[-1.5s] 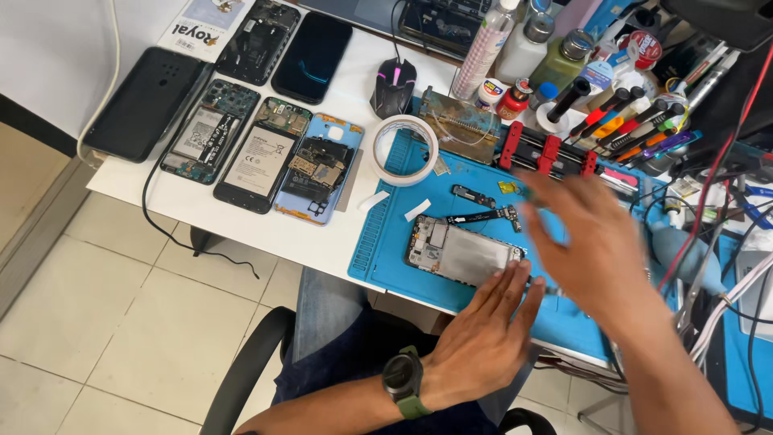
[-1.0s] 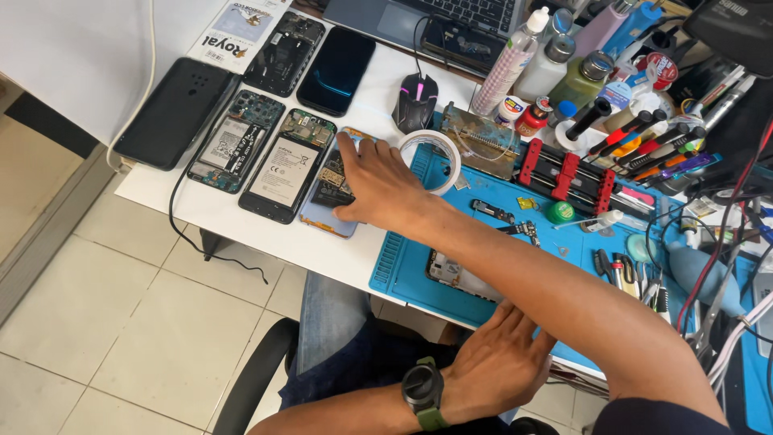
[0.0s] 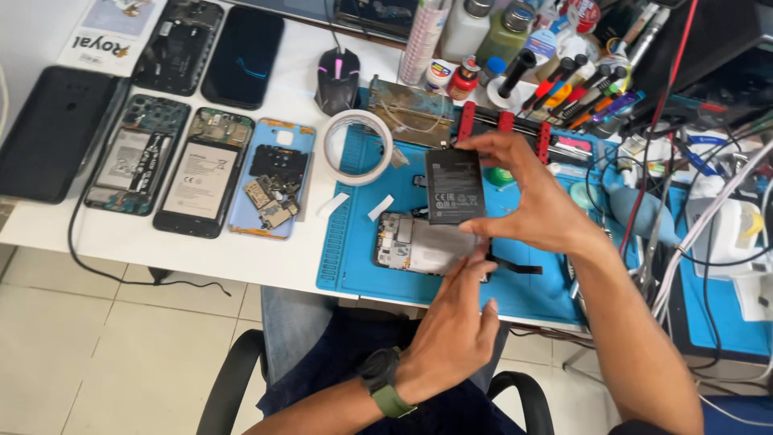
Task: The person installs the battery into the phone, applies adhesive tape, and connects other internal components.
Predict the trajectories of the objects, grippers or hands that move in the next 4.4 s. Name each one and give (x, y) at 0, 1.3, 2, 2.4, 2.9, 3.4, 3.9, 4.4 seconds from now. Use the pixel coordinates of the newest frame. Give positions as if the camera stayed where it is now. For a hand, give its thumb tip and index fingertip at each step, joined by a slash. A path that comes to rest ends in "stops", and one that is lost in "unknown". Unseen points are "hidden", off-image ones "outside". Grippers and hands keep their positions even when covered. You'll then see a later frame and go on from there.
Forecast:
black phone battery: (455, 186) (332, 207) (412, 241) (407, 238) (411, 244) (412, 239) (400, 234) (398, 235)
left hand: (493, 310)/(497, 274) (337, 240)/(319, 222) (423, 259)/(401, 254) (419, 246)/(375, 211) (419, 250)/(334, 190) (422, 247)/(343, 191) (387, 221)/(412, 200) (372, 217)/(417, 205)
right hand: (463, 236)/(473, 152) (374, 253)/(354, 158) (433, 246)/(437, 258) (432, 239)/(443, 261) (431, 244)/(446, 266) (431, 246)/(440, 266) (422, 258)/(430, 235) (427, 242)/(428, 245)

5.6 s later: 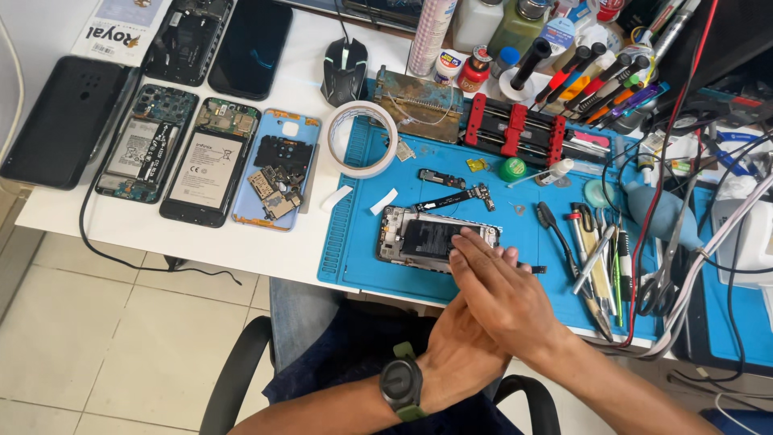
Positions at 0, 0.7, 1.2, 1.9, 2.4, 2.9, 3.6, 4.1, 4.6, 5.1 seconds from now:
black phone battery: (435, 240) (449, 232) (456, 229) (460, 227) (463, 226) (462, 227) (467, 227) (476, 243) stops
left hand: (517, 322)/(522, 278) (477, 326)/(488, 314) (430, 266)/(423, 249) (428, 264)/(424, 253) (429, 264)/(425, 253) (430, 263)/(425, 255) (443, 272)/(433, 254) (486, 302)/(465, 247) (482, 320)/(467, 272) (485, 314)/(460, 260)
right hand: (464, 276)/(456, 261) (472, 277)/(474, 267) (466, 277)/(470, 265) (464, 275)/(468, 263) (462, 279)/(466, 264) (462, 278)/(465, 265) (468, 274)/(466, 259) (536, 245)/(519, 229) (509, 290)/(510, 242) (469, 286)/(480, 215)

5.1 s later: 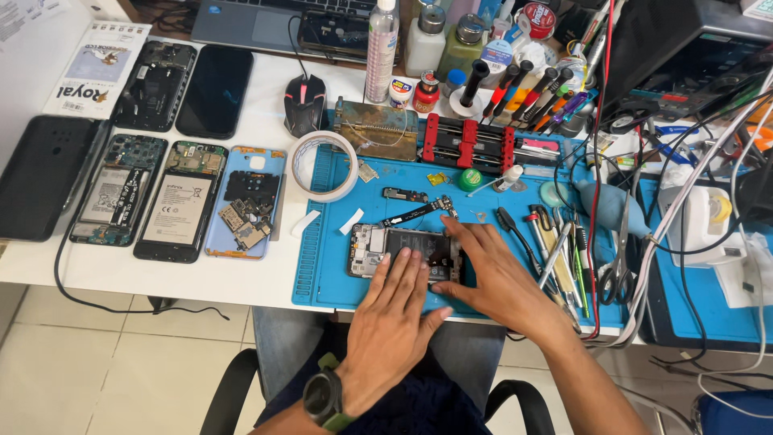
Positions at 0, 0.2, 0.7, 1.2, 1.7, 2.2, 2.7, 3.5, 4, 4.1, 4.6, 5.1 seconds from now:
black phone battery: (418, 254) (418, 254) (418, 254) (418, 254) (418, 254) (418, 254) (418, 254) (435, 246) (457, 246) (461, 271) (447, 300) (439, 294)
open phone frame: (405, 254) (405, 254) (405, 254) (405, 254) (405, 254) (405, 254) (405, 254) (420, 258) (444, 264) (443, 300) (436, 324) (428, 323)
black flex cable with charging board: (420, 210) (420, 210) (422, 212) (436, 227) (447, 234) (454, 240) (458, 250) (447, 244) (470, 250) (465, 292) (464, 326) (449, 324)
left hand: (453, 319)/(426, 270) (436, 300)/(423, 280) (400, 233)/(393, 226) (419, 226)/(430, 210) (438, 252)/(442, 237) (442, 253)/(440, 249) (444, 251)/(443, 247) (413, 296)/(424, 221) (442, 304)/(456, 219) (465, 329)/(450, 231) (451, 279)/(459, 266) (447, 276)/(453, 269)
right hand: (439, 294)/(442, 226) (459, 258)/(447, 223) (449, 214)/(431, 196) (465, 233)/(457, 219) (462, 244)/(455, 231) (460, 243)/(454, 234) (468, 283)/(468, 269) (461, 272)/(470, 268) (486, 258)/(485, 247) (485, 271)/(482, 264) (479, 290)/(477, 281) (465, 289)/(464, 289)

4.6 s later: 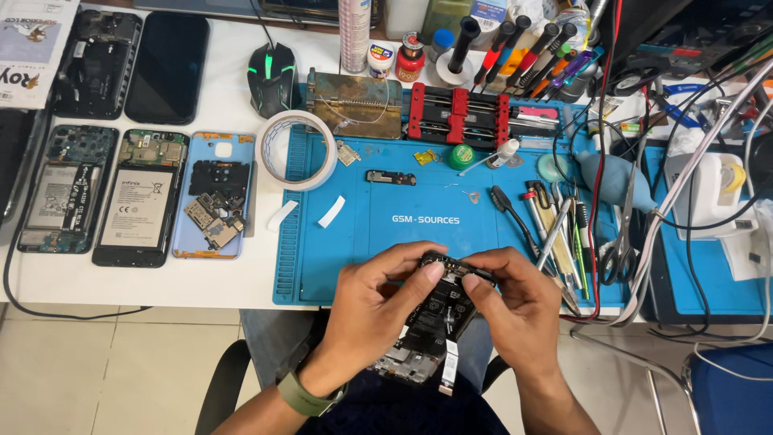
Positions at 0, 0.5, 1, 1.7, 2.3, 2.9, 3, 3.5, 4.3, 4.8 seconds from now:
black phone battery: (432, 317) (422, 313) (403, 248) (392, 227) (398, 237) (404, 242) (403, 242) (388, 248) (376, 248) (387, 249)
open phone frame: (426, 321) (417, 322) (394, 241) (403, 198) (417, 207) (423, 214) (422, 214) (400, 225) (395, 223) (401, 226)
black flex cable with charging board: (457, 324) (440, 324) (403, 267) (431, 219) (439, 233) (446, 239) (445, 239) (423, 244) (422, 241) (430, 244)
silver craft knife: (552, 236) (552, 236) (552, 236) (552, 236) (552, 236) (552, 236) (552, 236) (546, 246) (608, 289) (519, 346)
left hand: (440, 277)/(448, 261) (435, 275)/(442, 265) (148, 177)/(129, 141) (412, 287)/(377, 210) (415, 294)/(384, 211) (420, 305)/(386, 221) (419, 307)/(387, 219) (410, 305)/(369, 228) (415, 303)/(379, 229) (421, 312)/(376, 236)
right hand: (471, 282)/(469, 271) (457, 283)/(455, 281) (470, 272)/(474, 272) (446, 281)/(445, 292) (432, 294)/(426, 294) (436, 292)/(426, 295) (436, 296)/(422, 283) (569, 246)/(544, 216) (603, 294)/(585, 268) (487, 332)/(481, 324)

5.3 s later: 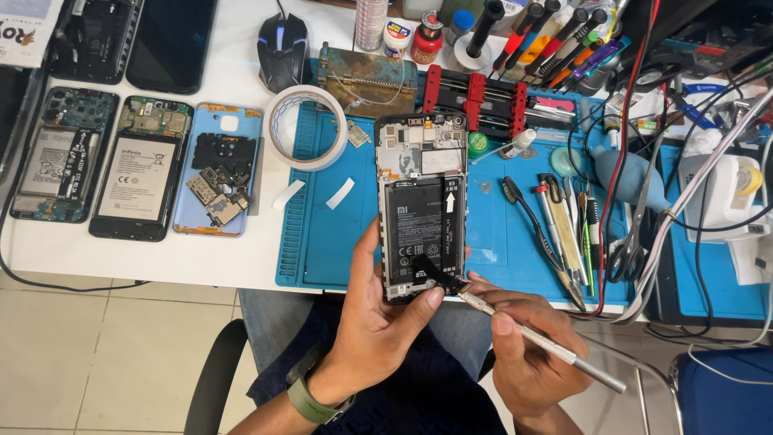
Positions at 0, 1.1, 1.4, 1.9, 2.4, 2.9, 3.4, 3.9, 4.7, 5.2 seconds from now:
black phone battery: (419, 228) (420, 230) (417, 230) (416, 230) (414, 230) (422, 234) (438, 255) (435, 249) (414, 239) (384, 247)
open phone frame: (422, 208) (423, 208) (419, 208) (419, 207) (419, 208) (430, 213) (448, 233) (442, 231) (418, 222) (381, 233)
black flex cable with charging board: (451, 230) (450, 232) (450, 231) (447, 230) (446, 231) (454, 239) (465, 264) (463, 257) (441, 243) (407, 246)
silver craft knife: (541, 342) (539, 334) (541, 336) (539, 334) (589, 324) (509, 258) (522, 218) (579, 170) (600, 206) (600, 206)
left hand: (439, 300)/(395, 216) (434, 296)/(396, 218) (434, 298)/(396, 216) (435, 295)/(394, 216) (434, 294)/(399, 219) (440, 304)/(401, 221) (441, 324)/(416, 234) (442, 312)/(414, 234) (427, 305)/(386, 232) (407, 308)/(365, 248)
right hand: (500, 321)/(501, 315) (498, 318)/(496, 310) (502, 319)/(500, 313) (498, 318)/(497, 310) (576, 313)/(541, 316) (468, 291)/(466, 265) (484, 260)/(487, 231) (546, 202)/(552, 162) (450, 292)/(461, 270) (419, 295)/(429, 259)

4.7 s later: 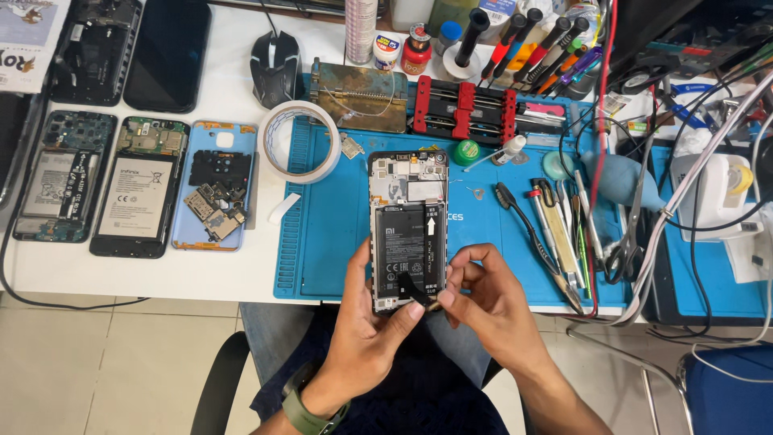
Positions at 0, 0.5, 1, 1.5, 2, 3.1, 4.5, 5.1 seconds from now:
black phone battery: (405, 249) (376, 258) (386, 250) (384, 243) stops
open phone frame: (408, 232) (373, 243) (375, 249) (374, 241) stops
black flex cable with charging board: (432, 251) (399, 255) (393, 230) stops
small black speaker module: (391, 173) (391, 173) (391, 173) (391, 173) (385, 170) (397, 177) (383, 182) (409, 180)
white tape backing strip: (375, 175) (375, 175) (375, 175) (375, 175) (370, 166) (288, 200) hidden hidden
left hand: (420, 313)/(378, 242) (400, 317)/(358, 258) (407, 353)/(395, 282) (361, 302)/(378, 292) (361, 172)/(380, 177) (288, 216)/(288, 213) (282, 296)/(285, 287) (330, 301)/(345, 294)
right hand: (443, 299)/(454, 277) (413, 303)/(422, 267) (430, 237)/(413, 231) (426, 199)/(417, 183) (403, 184)/(394, 155) (423, 192)/(413, 175) (420, 197)/(412, 185) (431, 194)/(426, 183)

